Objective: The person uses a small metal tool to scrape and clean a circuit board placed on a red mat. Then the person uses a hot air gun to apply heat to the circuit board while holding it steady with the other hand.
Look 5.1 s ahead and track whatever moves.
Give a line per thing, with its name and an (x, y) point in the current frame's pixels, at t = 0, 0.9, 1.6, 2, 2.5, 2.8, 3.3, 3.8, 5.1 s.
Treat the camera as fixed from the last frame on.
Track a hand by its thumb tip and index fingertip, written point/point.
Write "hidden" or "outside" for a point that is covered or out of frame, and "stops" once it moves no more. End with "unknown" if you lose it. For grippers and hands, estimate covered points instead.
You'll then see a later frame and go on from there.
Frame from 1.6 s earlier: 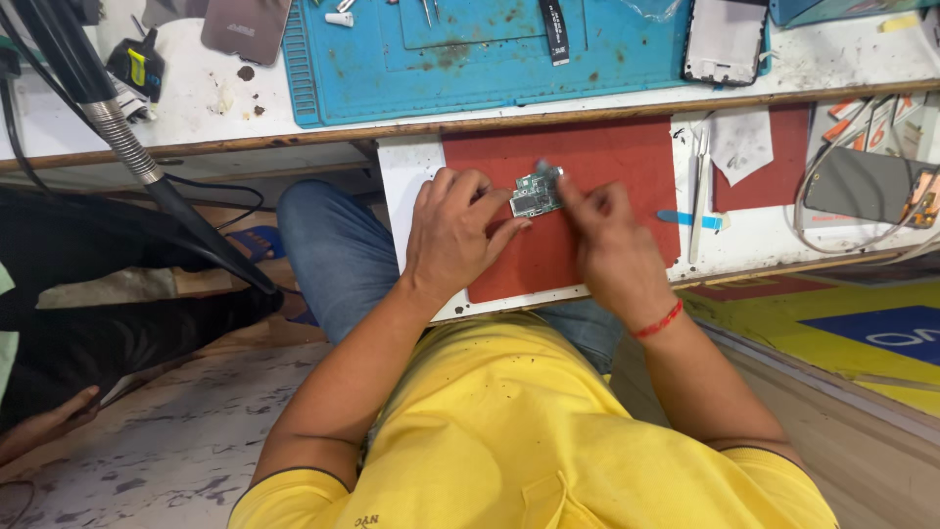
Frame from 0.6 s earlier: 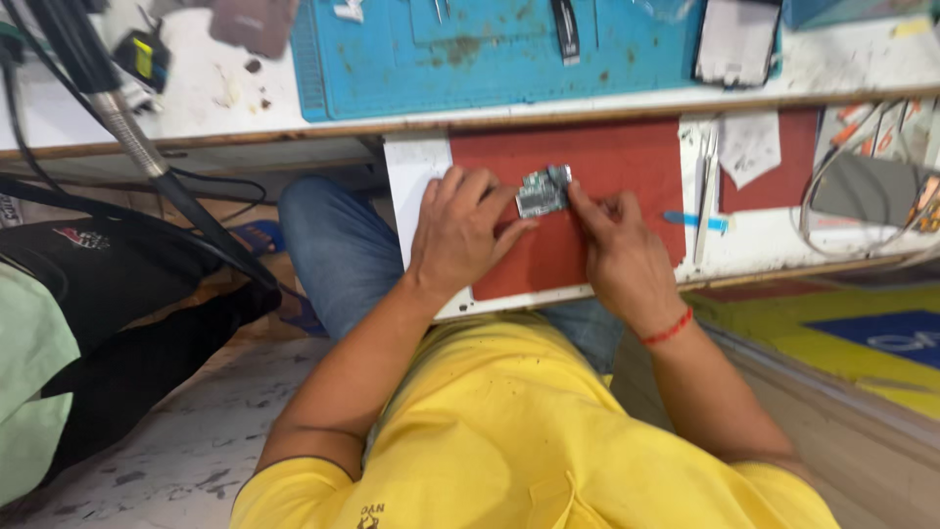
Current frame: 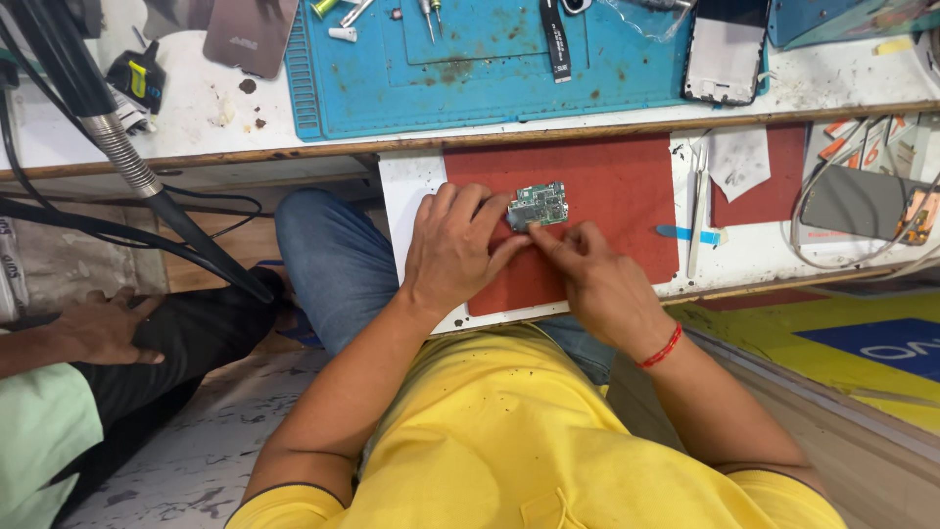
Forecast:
small cleaning brush tool: (524, 220) (551, 207) (554, 190) (543, 204) (540, 210) (535, 204) (534, 212) (528, 213) (538, 215)
right hand: (575, 266)/(536, 224) (592, 265)/(563, 214) (585, 243)/(561, 199) (582, 253)/(548, 208) (580, 255)/(553, 212) (577, 254)/(551, 211) (571, 245)/(531, 201) (574, 259)/(532, 214) (578, 266)/(545, 221)

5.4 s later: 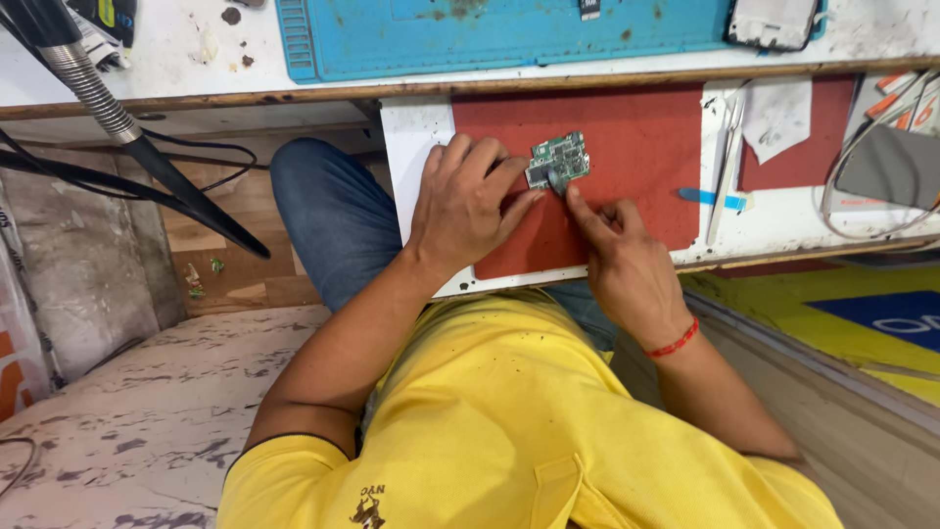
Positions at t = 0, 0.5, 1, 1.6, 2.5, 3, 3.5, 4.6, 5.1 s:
small cleaning brush tool: (560, 185) (552, 176) (556, 157) (549, 167) (559, 153) (550, 164) (550, 164) (570, 137) (578, 139)
left hand: (539, 196)/(524, 160) (538, 204)/(526, 164) (534, 193)/(520, 166) (536, 195)/(523, 155) (538, 183)/(528, 138) (534, 187)/(526, 145) stops
right hand: (597, 233)/(568, 182) (595, 232)/(563, 182) (604, 219)/(566, 160) (591, 227)/(559, 168) (603, 210)/(570, 155) (597, 218)/(563, 164) (596, 219)/(563, 164) (597, 186)/(563, 118) (604, 186)/(574, 127)

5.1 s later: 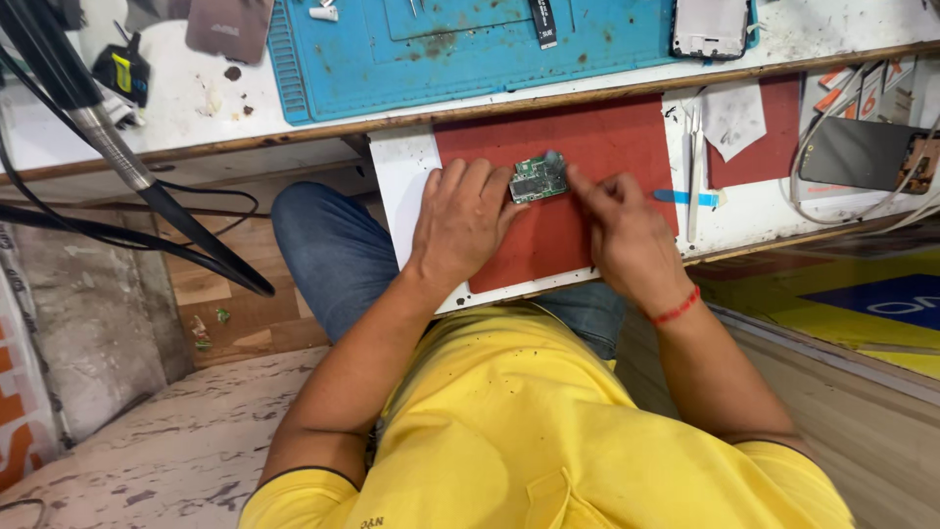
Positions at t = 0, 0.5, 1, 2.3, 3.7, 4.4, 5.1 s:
small green circuit board: (538, 178) (539, 178) (539, 181) (543, 172) (533, 192) stops
small cleaning brush tool: (558, 163) (564, 166) (550, 163) (537, 180) (543, 183) (528, 197) (528, 202)
left hand: (522, 209)/(509, 177) (523, 210)/(511, 175) (528, 214)/(514, 175) (524, 205)/(511, 165) (521, 219)/(504, 191) (518, 224)/(503, 192) (518, 228)/(502, 195)
right hand: (587, 204)/(554, 153) (592, 211)/(561, 160) (585, 217)/(546, 157) (586, 233)/(550, 183) (576, 233)/(554, 188) (567, 242)/(539, 197) (574, 249)/(541, 201)

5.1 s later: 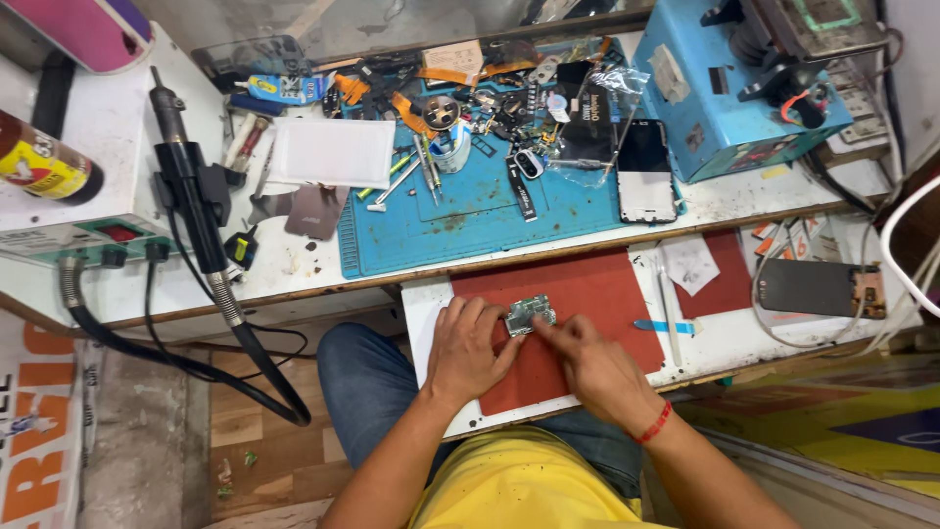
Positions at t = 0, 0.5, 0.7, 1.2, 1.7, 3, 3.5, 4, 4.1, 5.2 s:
small cleaning brush tool: (526, 317) (536, 306) (541, 293) (544, 293) (549, 293) (536, 304) (535, 298) (531, 289) (533, 290) (511, 310)
left hand: (518, 340)/(502, 313) (519, 339)/(502, 314) (519, 338)/(503, 313) (520, 339)/(503, 312) (522, 339)/(506, 312) (522, 329)/(507, 304) (522, 330)/(506, 303) (520, 328)/(504, 301) (519, 326)/(502, 302) (518, 324)/(497, 293)
right hand: (568, 355)/(536, 316) (572, 347)/(546, 308) (575, 335)/(551, 299) (576, 336)/(551, 298) (581, 334)/(556, 297) (576, 344)/(546, 305) (572, 334)/(543, 296) (568, 321)/(533, 287) (568, 323)/(533, 291) (545, 317)/(506, 303)

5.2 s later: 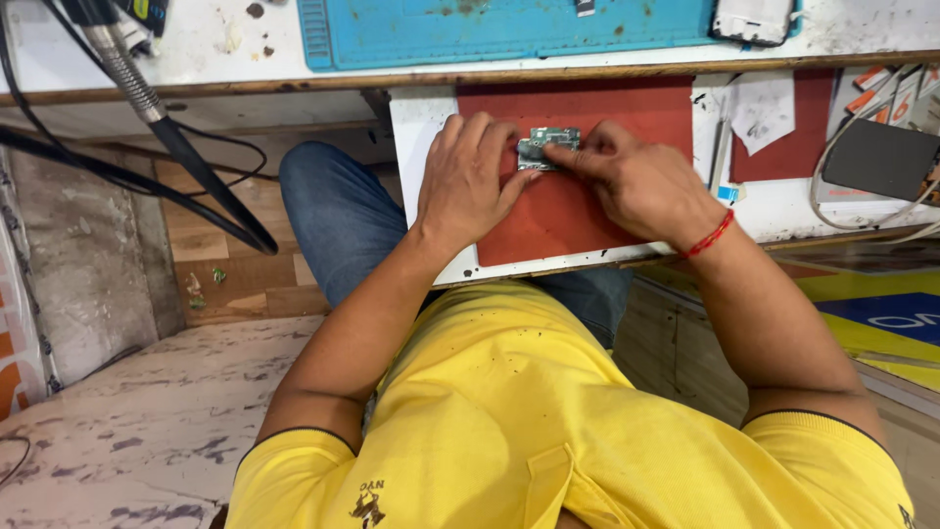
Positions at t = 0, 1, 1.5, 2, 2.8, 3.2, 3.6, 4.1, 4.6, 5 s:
small green circuit board: (548, 147) (550, 141) (548, 151) (548, 148) (553, 148) (562, 140) stops
small cleaning brush tool: (535, 151) (560, 137) (565, 127) (575, 149) (586, 137) (583, 133) (556, 156) (561, 156) (568, 142) (556, 157)
left hand: (536, 173)/(517, 127) (535, 175)/(514, 148) (532, 181)/(514, 149) (529, 183)/(517, 145) (530, 188)/(520, 147) (542, 178)/(533, 140) stops
right hand: (577, 165)/(530, 140) (588, 191)/(558, 133) (597, 180)/(562, 120) (610, 200)/(584, 153) (617, 199)/(592, 147) (610, 192)/(588, 148) (604, 200)/(566, 157) (612, 202)/(573, 159) (599, 185)/(560, 127) (587, 194)/(554, 144)

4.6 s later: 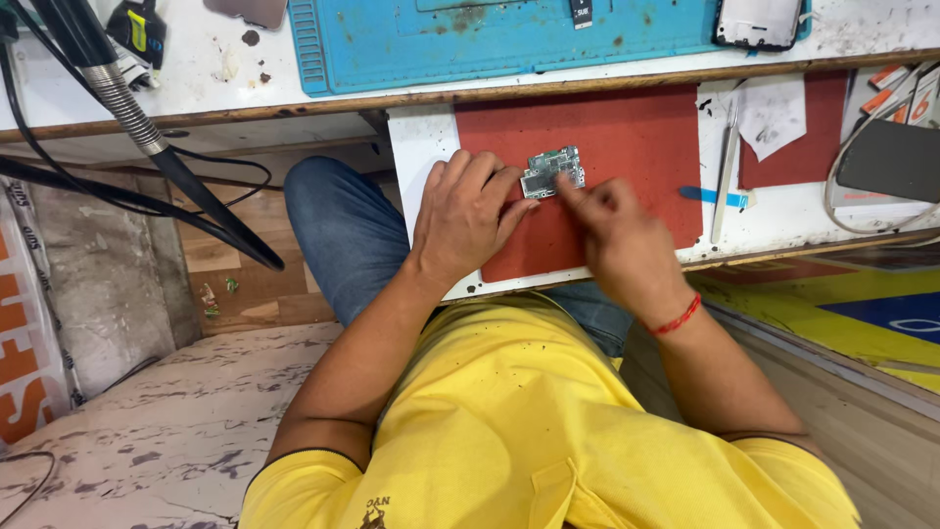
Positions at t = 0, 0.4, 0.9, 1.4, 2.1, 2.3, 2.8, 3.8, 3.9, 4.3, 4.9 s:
small cleaning brush tool: (552, 175) (541, 188) (550, 198) (550, 172) (530, 172) (547, 158) (558, 155) (548, 169) (545, 171) (549, 187) (541, 179)
right hand: (585, 216)/(543, 161) (573, 225)/(539, 176) (590, 253)/(554, 189) (583, 217)/(543, 159) (569, 229)/(534, 173) (575, 205)/(547, 153) (593, 200)/(558, 146) (590, 203)/(543, 154) (586, 204)/(537, 155) (585, 235)/(548, 173) (572, 219)/(540, 165)

